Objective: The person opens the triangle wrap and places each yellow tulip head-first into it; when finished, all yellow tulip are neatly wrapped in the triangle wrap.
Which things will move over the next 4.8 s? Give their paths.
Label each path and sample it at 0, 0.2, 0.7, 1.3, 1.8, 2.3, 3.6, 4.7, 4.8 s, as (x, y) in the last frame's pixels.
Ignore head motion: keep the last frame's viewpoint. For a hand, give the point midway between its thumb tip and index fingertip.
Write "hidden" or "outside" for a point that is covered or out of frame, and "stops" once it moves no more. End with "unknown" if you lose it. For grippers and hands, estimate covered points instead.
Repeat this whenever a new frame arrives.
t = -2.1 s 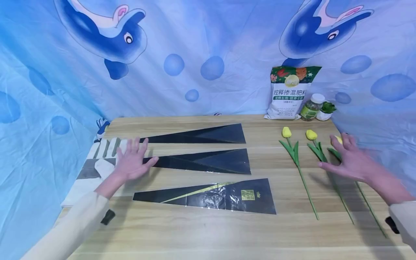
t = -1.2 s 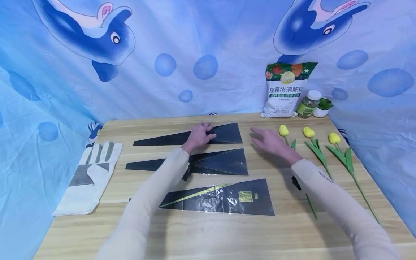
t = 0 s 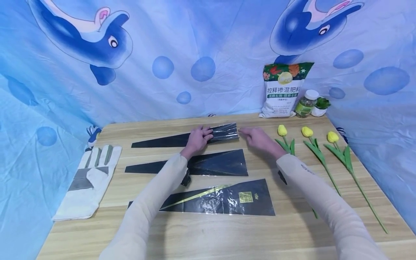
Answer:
yellow tulip with green stem: (292, 157) (292, 157) (292, 157) (292, 157) (292, 157) (292, 157) (293, 162) (304, 122) (301, 118)
right hand: (239, 133) (238, 135) (233, 127) (233, 127) (273, 127) (300, 153) (291, 162) (300, 123) (299, 119)

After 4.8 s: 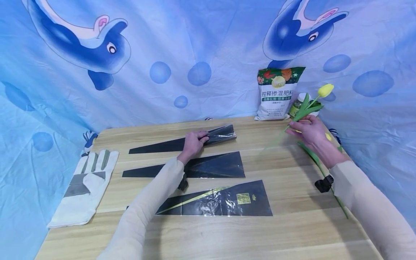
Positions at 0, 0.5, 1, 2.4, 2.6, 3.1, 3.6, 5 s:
yellow tulip with green stem: (294, 119) (289, 111) (276, 114) (255, 122) (255, 122) (252, 124) (248, 126) (237, 130)
right hand: (293, 120) (287, 110) (273, 113) (256, 119) (256, 119) (258, 119) (255, 122) (251, 125)

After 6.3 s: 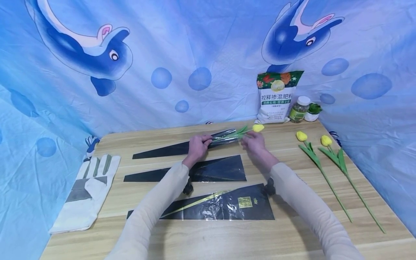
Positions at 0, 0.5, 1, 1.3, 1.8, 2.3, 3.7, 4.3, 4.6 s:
yellow tulip with green stem: (228, 136) (227, 138) (226, 139) (225, 139) (220, 140) (214, 141) (205, 144) (202, 144) (200, 143)
right hand: (242, 135) (241, 139) (260, 129) (256, 130) (249, 132) (243, 134) (232, 134) (233, 133) (241, 132)

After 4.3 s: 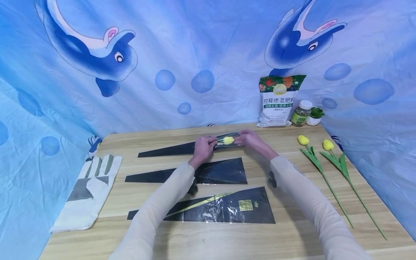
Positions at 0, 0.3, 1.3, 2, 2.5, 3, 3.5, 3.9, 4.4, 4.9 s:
left hand: (214, 140) (214, 140) (217, 170) (218, 171) (218, 170) (220, 167) stops
right hand: (235, 136) (243, 134) (254, 158) (252, 160) (251, 160) (244, 160) (242, 161) (243, 161) (246, 156) (241, 152)

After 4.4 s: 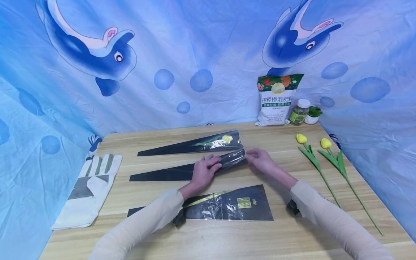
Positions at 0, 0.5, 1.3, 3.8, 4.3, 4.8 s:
right hand: (245, 155) (240, 151) (242, 151) (324, 164) unknown

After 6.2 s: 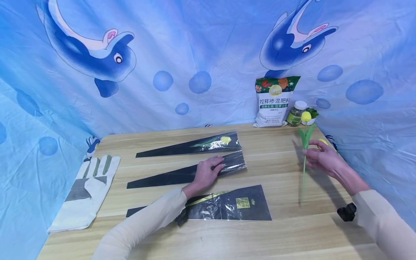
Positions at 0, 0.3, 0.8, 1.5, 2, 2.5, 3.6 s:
yellow tulip with green stem: (306, 148) (303, 141) (301, 134) (295, 133) (289, 137) (284, 141) (275, 145)
right hand: (304, 148) (302, 142) (300, 135) (294, 133) (286, 136) (280, 139) (276, 142)

